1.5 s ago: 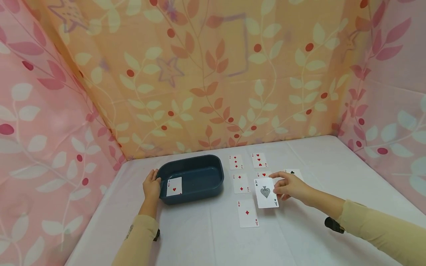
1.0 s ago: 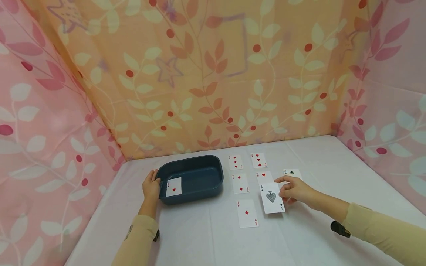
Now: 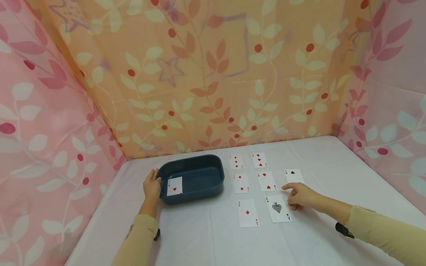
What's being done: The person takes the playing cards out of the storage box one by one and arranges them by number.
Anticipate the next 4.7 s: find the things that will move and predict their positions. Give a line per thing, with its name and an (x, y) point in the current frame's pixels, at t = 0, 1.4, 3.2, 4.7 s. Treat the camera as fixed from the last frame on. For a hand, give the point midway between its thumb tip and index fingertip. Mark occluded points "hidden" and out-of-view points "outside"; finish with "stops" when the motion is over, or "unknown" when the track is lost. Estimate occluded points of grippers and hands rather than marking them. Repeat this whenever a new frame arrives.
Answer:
right hand: (285, 198) (215, 174) (179, 188) unknown

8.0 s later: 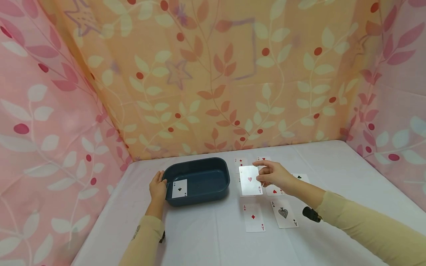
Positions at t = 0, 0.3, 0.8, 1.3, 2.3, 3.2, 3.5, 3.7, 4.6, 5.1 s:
ace of hearts playing card: (250, 180) (257, 182) (266, 187) (276, 190) (296, 198) (313, 207) stops
right hand: (254, 172) (261, 173) (269, 178) (279, 182) (299, 191) (314, 201) (315, 201) (316, 200) (266, 181) (239, 175)

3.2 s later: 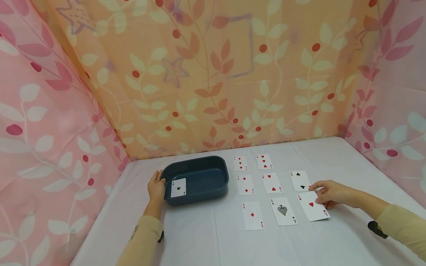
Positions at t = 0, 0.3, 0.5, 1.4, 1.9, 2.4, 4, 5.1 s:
right hand: (313, 198) (314, 198) (315, 198) (265, 179) (237, 173) (218, 169) (183, 190) (183, 178)

